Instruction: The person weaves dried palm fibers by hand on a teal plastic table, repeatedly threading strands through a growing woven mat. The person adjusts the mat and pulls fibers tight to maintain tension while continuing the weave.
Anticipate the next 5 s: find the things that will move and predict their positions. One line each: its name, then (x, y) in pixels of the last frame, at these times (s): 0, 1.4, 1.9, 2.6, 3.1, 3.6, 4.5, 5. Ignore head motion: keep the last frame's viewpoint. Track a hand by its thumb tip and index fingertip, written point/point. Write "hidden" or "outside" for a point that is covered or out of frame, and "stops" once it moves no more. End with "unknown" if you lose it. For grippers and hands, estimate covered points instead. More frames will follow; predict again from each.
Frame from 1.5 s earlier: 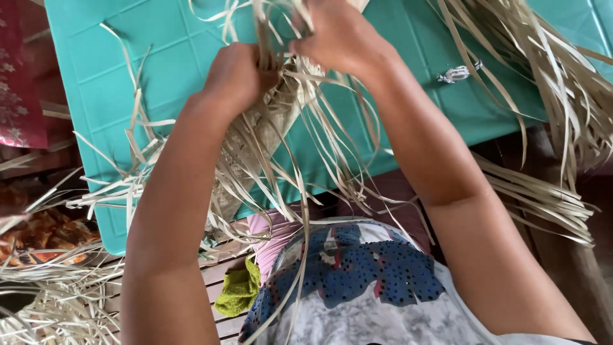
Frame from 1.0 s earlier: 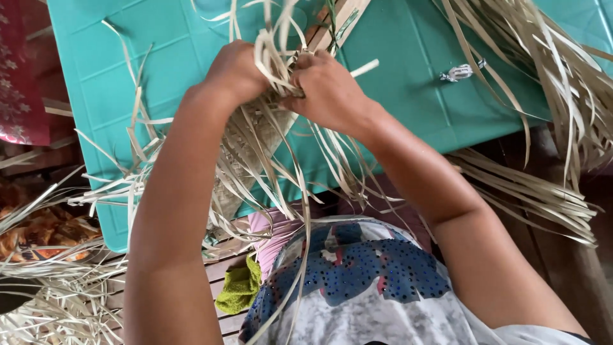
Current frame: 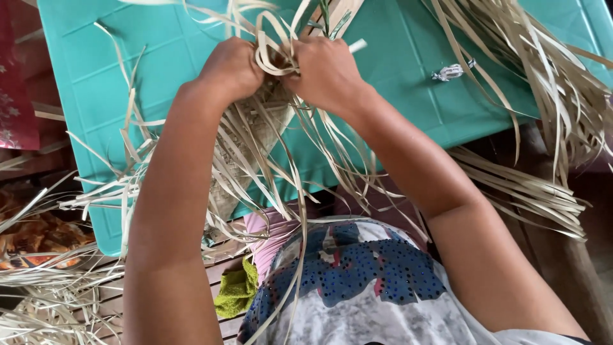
woven palm fiber mat on wooden clamp: (253, 129) (254, 131) (254, 126) (237, 140) (224, 149) (234, 173) (220, 176) (210, 182)
left hand: (258, 65)/(253, 77) (269, 73)/(256, 77) (260, 67)/(255, 72) outside/(150, 55) (308, 163)/(298, 135) (316, 188)/(303, 170) (315, 163)/(303, 130) (318, 178)/(316, 157)
right hand: (290, 73)/(288, 56) (293, 15)/(295, 14) (300, 89)/(316, 91) (432, 151)/(418, 126) (374, 1)/outside (341, 80)/(323, 64) (314, 208)/(308, 196) (284, 111)/(282, 104)

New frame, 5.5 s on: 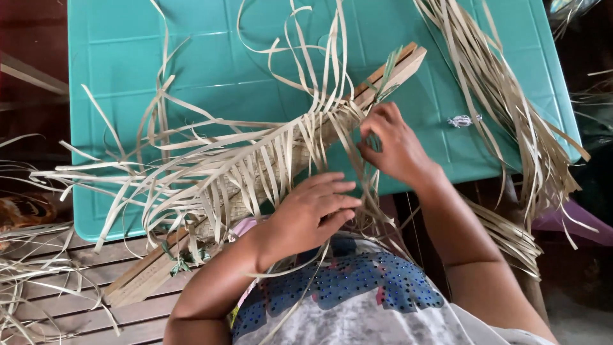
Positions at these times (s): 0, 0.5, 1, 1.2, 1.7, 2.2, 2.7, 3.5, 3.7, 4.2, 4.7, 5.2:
woven palm fiber mat on wooden clamp: (257, 165) (262, 166) (278, 163) (272, 163) (264, 164) (262, 165) (273, 160) (321, 154) (343, 164) (313, 156) (301, 152) (301, 151)
left hand: (356, 211)/(363, 201) (359, 192)/(363, 167) (364, 222)/(374, 210) (322, 267)/(333, 254) (291, 306)/(322, 301) (298, 261)/(296, 248) (356, 155)/(345, 154) (362, 144)/(356, 143) (378, 139)/(394, 135) (316, 108)/(307, 113) (308, 105)/(301, 106) (301, 104)/(300, 108)
right hand: (359, 147)/(364, 134) (426, 171)/(437, 157) (426, 123)/(418, 109) (353, 95)/(350, 102) (354, 86)/(360, 75) (339, 98)/(367, 98) (336, 101)/(343, 107) (360, 82)/(356, 93) (353, 49)/(336, 73) (353, 61)/(362, 72) (333, 104)/(332, 84) (370, 31)/(376, 12)

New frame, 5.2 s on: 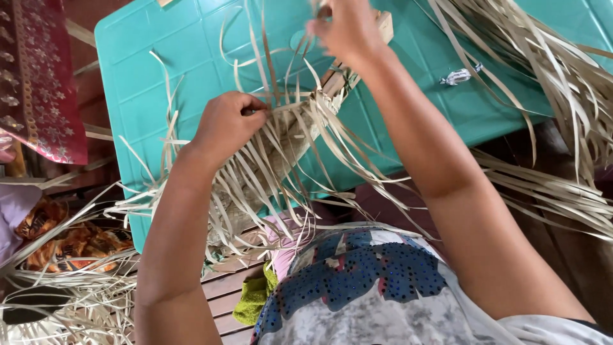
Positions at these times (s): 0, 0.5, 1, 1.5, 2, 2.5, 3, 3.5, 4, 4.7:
left hand: (262, 113)/(267, 115) (266, 112)/(268, 111) (261, 112)/(268, 117) (266, 113)/(269, 113) (269, 111)/(274, 115) (271, 112)/(275, 116) (271, 112)/(273, 117) (277, 117)/(275, 115) (279, 112)/(277, 118) (277, 116)/(273, 121)
right hand: (307, 25)/(310, 5) (270, 108)/(273, 103) (272, 123)/(273, 126) (277, 173)/(276, 169) (283, 137)/(290, 134) (283, 133)/(287, 130) (287, 133)/(287, 131) (288, 97)/(278, 102) (286, 98)/(293, 106) (287, 134)/(291, 133)

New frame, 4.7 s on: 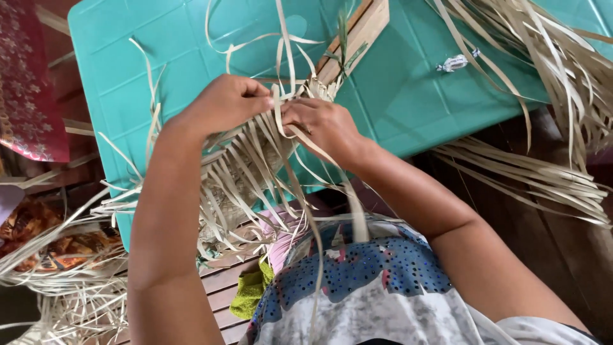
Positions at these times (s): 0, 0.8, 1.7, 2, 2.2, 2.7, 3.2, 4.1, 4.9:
left hand: (269, 107)/(265, 112) (273, 93)/(260, 112) (266, 95)/(257, 98) (275, 94)/(268, 103) (275, 95)/(262, 103) (271, 100)/(275, 105) (280, 91)/(273, 100) (278, 87)/(262, 93) (280, 79)/(278, 87)
right hand: (281, 126)/(285, 124) (285, 124)/(298, 118) (280, 34)/outside (280, 57)/(285, 69) (273, 61)/(296, 79) (286, 138)/(313, 136) (290, 104)/(303, 98) (317, 4)/(347, 6) (280, 78)/(297, 74)

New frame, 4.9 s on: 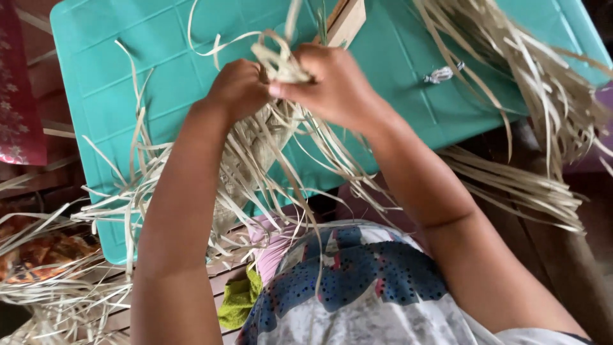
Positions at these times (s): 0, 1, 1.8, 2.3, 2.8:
right hand: (275, 88)/(292, 85) (294, 99)/(299, 104) (295, 82)/(292, 72) (294, 106)/(297, 90) (274, 33)/(289, 54)

